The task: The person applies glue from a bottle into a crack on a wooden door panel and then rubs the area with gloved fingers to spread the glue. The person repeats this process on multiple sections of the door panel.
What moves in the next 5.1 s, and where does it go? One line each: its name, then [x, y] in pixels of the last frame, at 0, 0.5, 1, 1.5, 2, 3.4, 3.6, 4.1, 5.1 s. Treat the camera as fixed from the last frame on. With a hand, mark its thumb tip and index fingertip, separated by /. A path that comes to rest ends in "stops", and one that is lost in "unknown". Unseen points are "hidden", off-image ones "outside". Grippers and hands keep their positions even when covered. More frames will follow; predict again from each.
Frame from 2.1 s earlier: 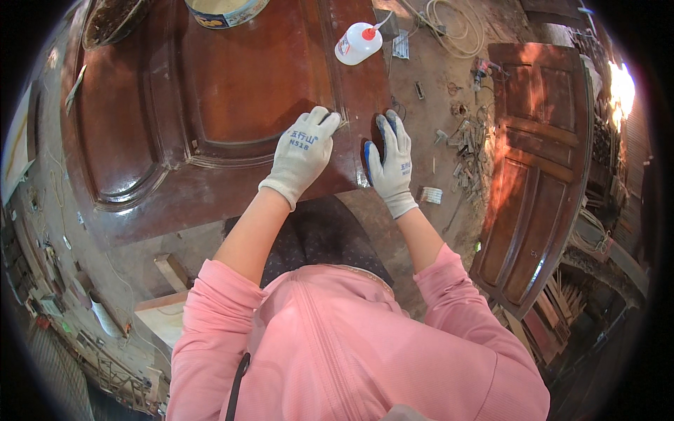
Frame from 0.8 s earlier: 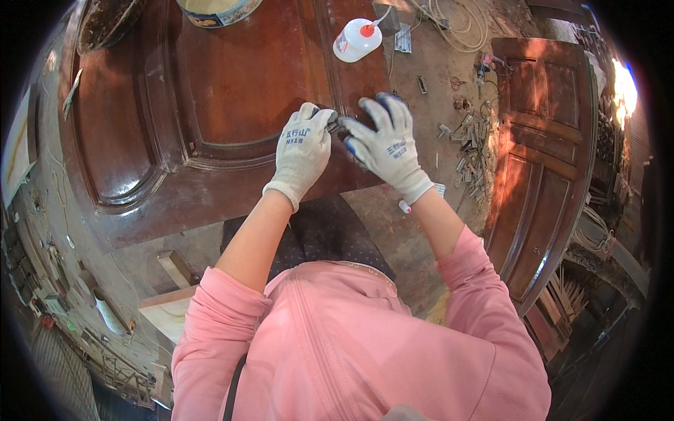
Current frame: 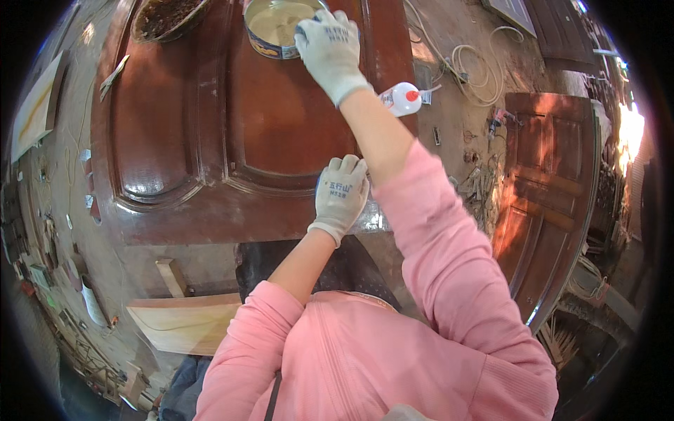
right hand: [301, 37]/[305, 30] [304, 42]/[306, 35] [383, 170]/[385, 164] [385, 175]/[384, 163] [388, 191]/[380, 165] [307, 23]/[310, 24] [305, 20]/[307, 20] [355, 135]/[357, 130] [379, 170]/[382, 165]

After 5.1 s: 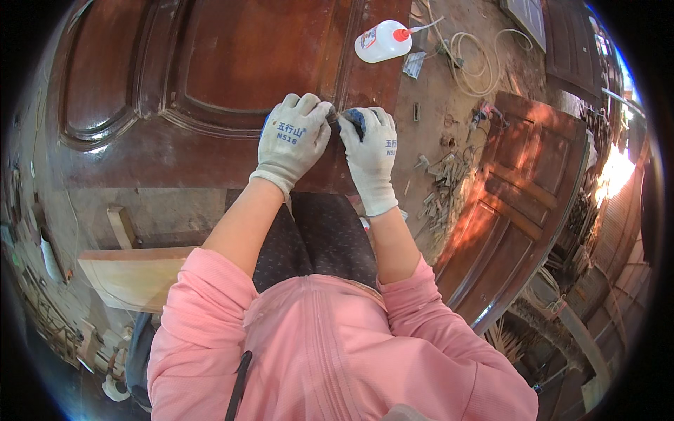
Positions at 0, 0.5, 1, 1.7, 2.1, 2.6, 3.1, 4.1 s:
right hand: [343, 122]/[348, 117] outside [339, 145]/[349, 112] [329, 156]/[337, 122] [334, 155]/[338, 121] [335, 156]/[333, 125] [345, 146]/[348, 114] [346, 146]/[336, 122]

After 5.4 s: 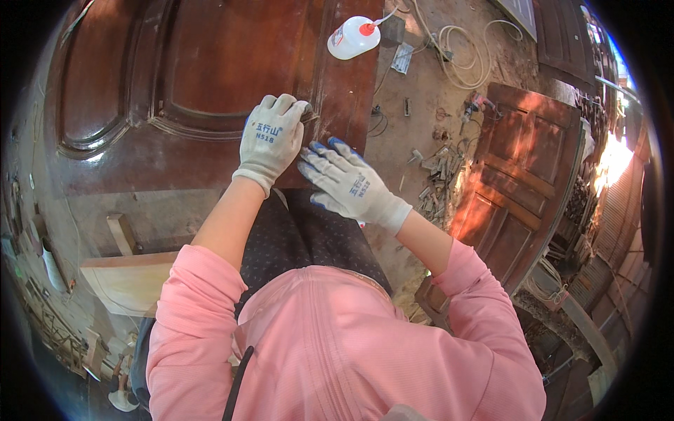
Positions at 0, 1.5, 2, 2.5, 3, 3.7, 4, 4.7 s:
white glue bottle with red nozzle: [353, 38] [369, 174] stops
right hand: [315, 193]/[308, 156] [359, 190]/[380, 158] stops

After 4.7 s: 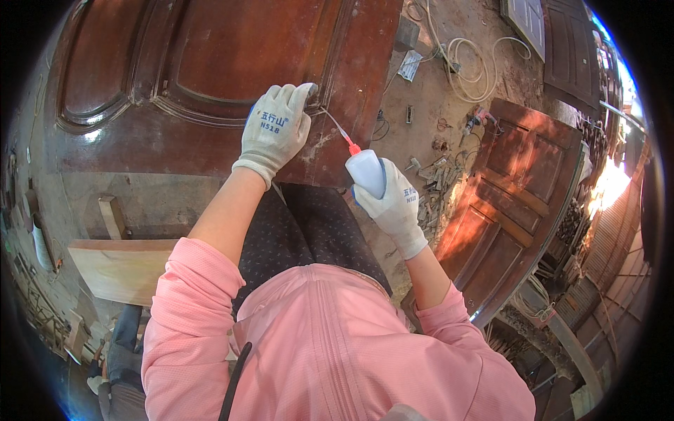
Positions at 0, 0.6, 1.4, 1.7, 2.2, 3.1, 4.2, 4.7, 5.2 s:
white glue bottle with red nozzle: [366, 173] [371, 175] [368, 177] [368, 178] [366, 176] [368, 180] [398, 187] stops
left hand: [302, 112]/[308, 87] [303, 111]/[309, 87] [297, 110]/[309, 86] [295, 109]/[308, 85] [292, 107]/[305, 81] [291, 103]/[303, 78] [351, 178]/[331, 127] [367, 179]/[353, 131] [347, 161]/[334, 116]
right hand: [355, 188]/[378, 163] [359, 190]/[381, 164] [357, 193]/[381, 166] [357, 194]/[380, 169] [357, 191]/[377, 169] [357, 196]/[380, 168] [382, 199]/[405, 174] stops

